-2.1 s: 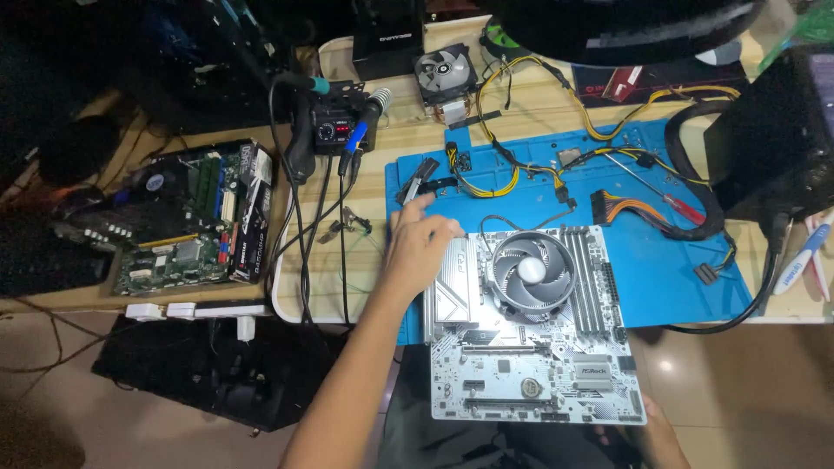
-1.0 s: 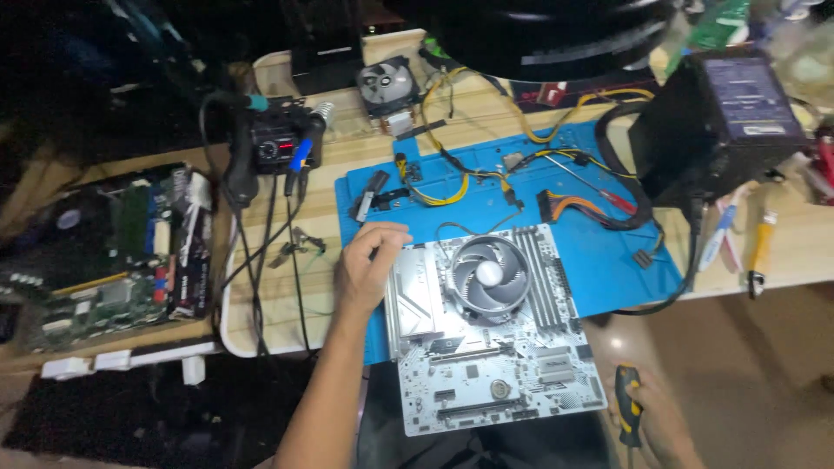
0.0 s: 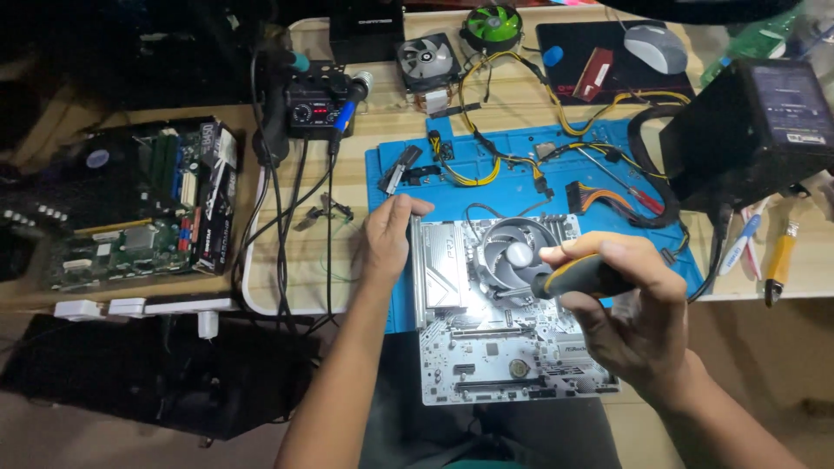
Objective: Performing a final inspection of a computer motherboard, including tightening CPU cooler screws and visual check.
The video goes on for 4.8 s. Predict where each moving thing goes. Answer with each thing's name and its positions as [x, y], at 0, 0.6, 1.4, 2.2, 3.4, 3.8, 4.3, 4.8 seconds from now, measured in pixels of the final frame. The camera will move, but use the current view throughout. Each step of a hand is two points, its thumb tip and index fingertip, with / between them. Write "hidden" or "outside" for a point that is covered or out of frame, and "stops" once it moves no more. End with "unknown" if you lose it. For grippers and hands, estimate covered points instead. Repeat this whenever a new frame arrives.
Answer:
white motherboard with CPU cooler: [511, 313] [511, 313] [511, 310] [511, 312] [514, 310] [510, 312] [497, 313] [477, 315]
black and yellow screwdriver: [573, 278] [560, 274] [549, 278] [527, 270] [525, 257] [542, 262] [664, 176] [633, 177]
left hand: [403, 197]/[426, 210] [412, 201]/[429, 208] [418, 203]/[430, 204] [421, 206]/[434, 211] [419, 205]/[434, 208] [418, 206]/[431, 208] [412, 206]/[421, 206] [405, 206]/[412, 206]
right hand: [574, 306]/[609, 252] [573, 295]/[584, 237] [513, 292]/[552, 237] [524, 287]/[522, 238] [513, 280]/[513, 223] [528, 286]/[522, 218] [634, 199]/[681, 112] [604, 201]/[642, 125]

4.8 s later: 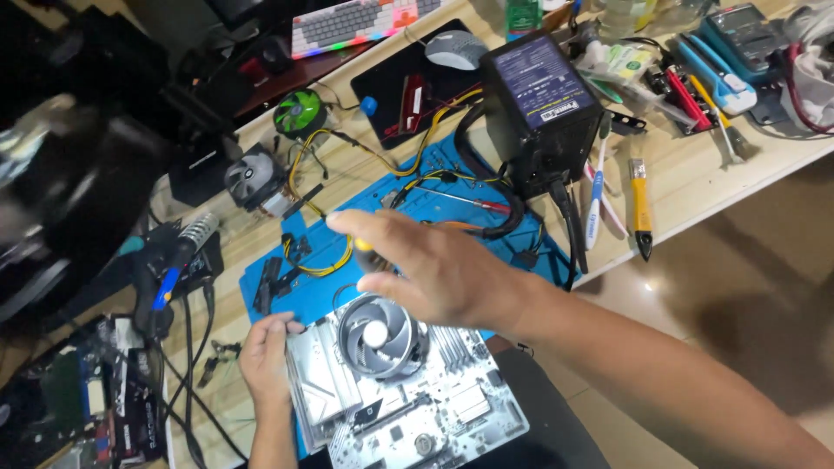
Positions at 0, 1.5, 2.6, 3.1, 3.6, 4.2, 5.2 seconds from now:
white motherboard with CPU cooler: [399, 386] [418, 380] hidden [404, 371] [399, 368] [406, 385] [400, 391]
black and yellow screwdriver: [373, 261] [330, 260] [322, 227] [335, 219] [347, 219] [330, 247] [322, 267]
left hand: [279, 322]/[290, 315] [371, 301]/[363, 325] unknown
right hand: [368, 288]/[340, 222] [336, 276]/[283, 216] [333, 242]/[286, 192] [344, 245]/[300, 179] [352, 238]/[311, 182] [361, 251]/[303, 240] [323, 276]/[284, 240]

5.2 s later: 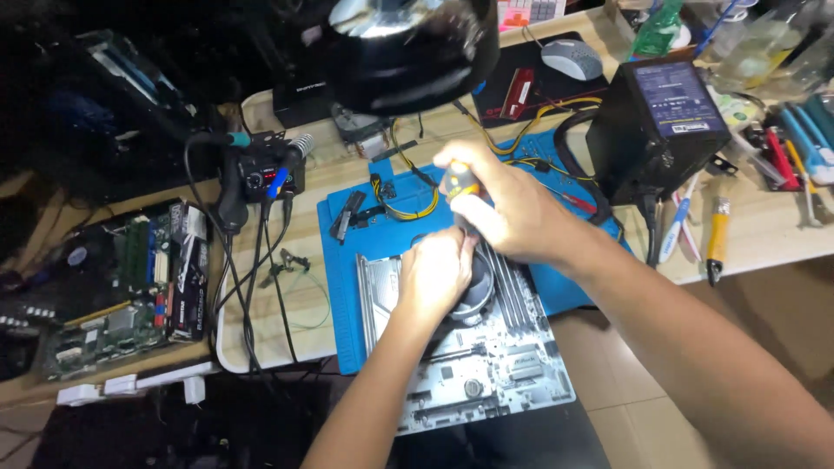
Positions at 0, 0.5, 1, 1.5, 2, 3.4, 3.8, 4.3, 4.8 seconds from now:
black and yellow screwdriver: [460, 193] [469, 186] [495, 290] [491, 299] [488, 288] [487, 286] [490, 282] [485, 287] [521, 234]
left hand: [469, 237]/[461, 253] [475, 227]/[471, 232] [489, 311]/[493, 306] [493, 309]/[488, 306] [497, 301]/[497, 300] [494, 335]/[484, 281] [490, 320]/[479, 238] [487, 321]/[478, 240] [485, 331]/[461, 225]
right hand: [456, 202]/[437, 158] [467, 189]/[453, 127] [492, 314]/[492, 259] [497, 315]/[491, 273] [493, 306]/[480, 264] [489, 304]/[483, 251] [487, 297]/[492, 246] [490, 307]/[483, 246] [520, 245]/[542, 175]

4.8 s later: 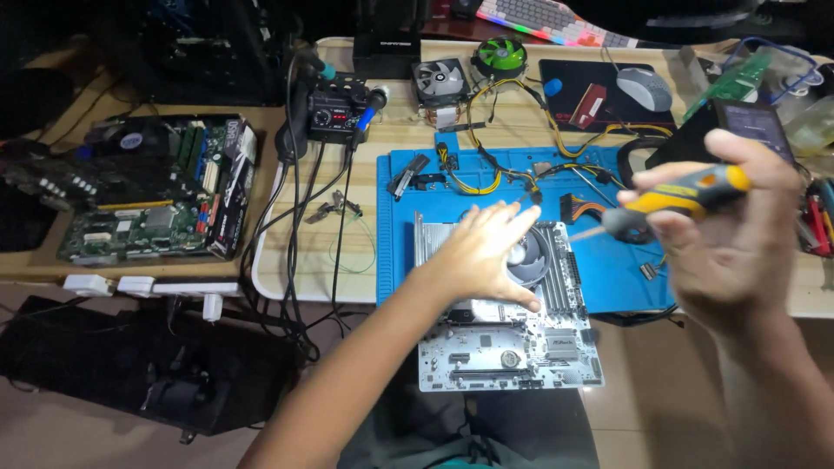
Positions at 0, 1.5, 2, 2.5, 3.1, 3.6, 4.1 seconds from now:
black and yellow screwdriver: [665, 205] [508, 155] [495, 161] [502, 153] [501, 161] [503, 167] [509, 176]
left hand: [542, 309]/[535, 206] [460, 243]/[480, 240] [463, 240]/[478, 240] [456, 249]/[484, 244] [469, 228]/[491, 226] [467, 224]/[488, 222] [472, 221]/[492, 224]
right hand: [663, 214]/[708, 152] [517, 166]/[525, 107] [504, 173]/[512, 114] [511, 162]/[520, 105] [511, 172]/[515, 114] [515, 179]/[505, 135] [509, 182]/[508, 135]

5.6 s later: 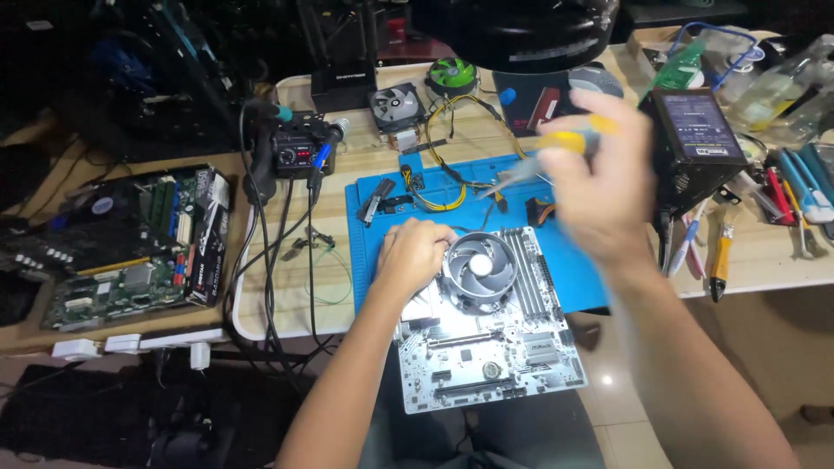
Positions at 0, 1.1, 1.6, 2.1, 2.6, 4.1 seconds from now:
black and yellow screwdriver: [547, 154] [574, 254] stops
left hand: [437, 240]/[456, 244] [492, 329]/[474, 232] [497, 313]/[476, 226] [459, 299]/[439, 220] [463, 308]/[436, 219] [390, 283]/[378, 258]
right hand: [549, 153]/[572, 104] [601, 333]/[602, 321] [561, 390]/[555, 369] [516, 431]/[522, 381] [518, 431]/[524, 381] [524, 327]/[520, 291]

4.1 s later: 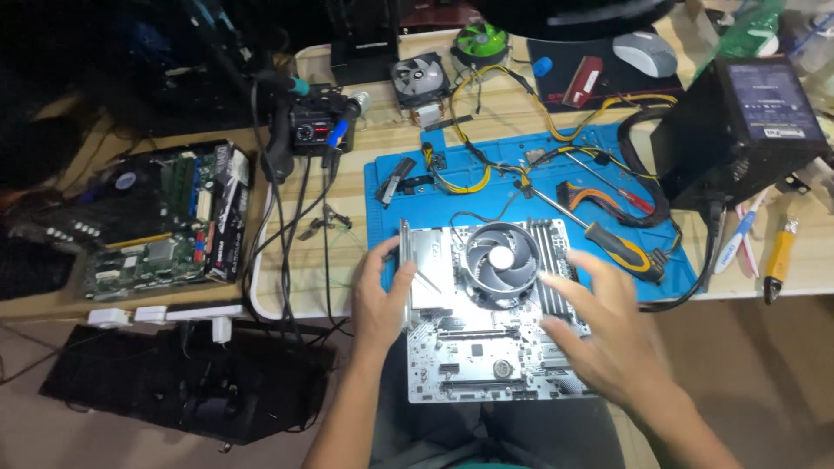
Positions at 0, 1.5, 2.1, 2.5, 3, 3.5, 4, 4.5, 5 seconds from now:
thin black cooler fan cable: [487, 219] hidden hidden hidden [507, 228] [511, 219] [505, 234] [505, 233] [504, 226]
left hand: [408, 267]/[397, 240] [449, 237]/[441, 219] [454, 237]/[441, 240] [452, 234]/[444, 234] stops
right hand: [549, 320]/[547, 280] [553, 346]/[558, 322] [565, 341]/[571, 323] [572, 196]/[572, 199] [556, 185]/[542, 201] [548, 178]/[531, 181] [550, 202]/[545, 185] [549, 205]/[542, 184] [545, 190]/[530, 186]

